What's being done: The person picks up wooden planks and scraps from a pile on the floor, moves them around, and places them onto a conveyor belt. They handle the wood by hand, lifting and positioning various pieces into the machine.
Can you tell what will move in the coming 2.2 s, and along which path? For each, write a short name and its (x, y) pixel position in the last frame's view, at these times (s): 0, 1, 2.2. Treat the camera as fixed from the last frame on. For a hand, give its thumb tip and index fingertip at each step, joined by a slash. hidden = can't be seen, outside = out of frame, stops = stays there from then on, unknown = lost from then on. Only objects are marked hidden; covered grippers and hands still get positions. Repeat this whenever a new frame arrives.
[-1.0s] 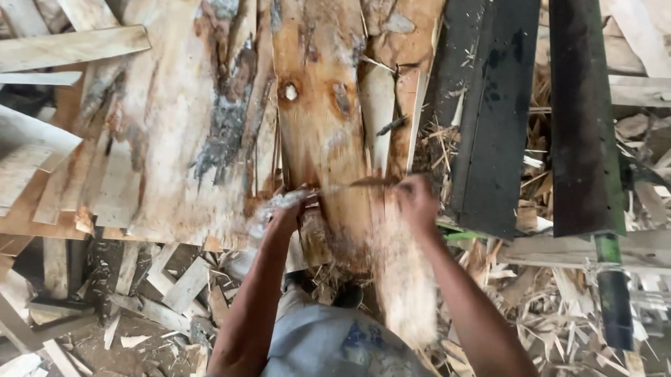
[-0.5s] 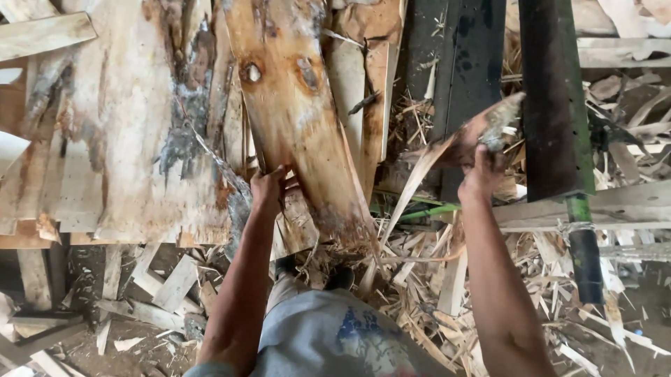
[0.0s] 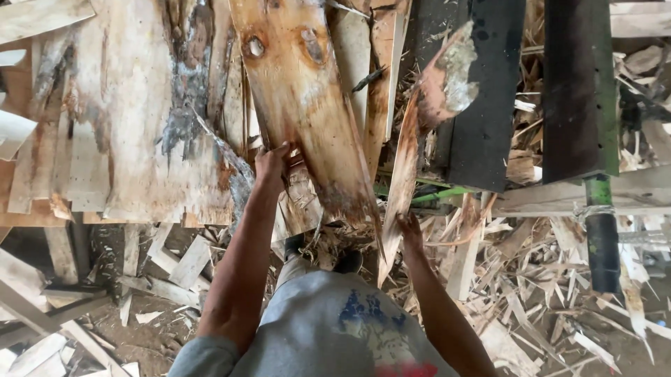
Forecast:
long knotted wood veneer sheet: (298, 84) (280, 90) (294, 116)
curved veneer scrap with reddish bark end: (411, 141) (452, 196) (429, 180)
left hand: (286, 143)/(289, 144) (265, 161)/(263, 156) (377, 195)/(373, 202)
right hand: (400, 218)/(407, 215) (458, 253)/(460, 260) (443, 200)/(433, 197)

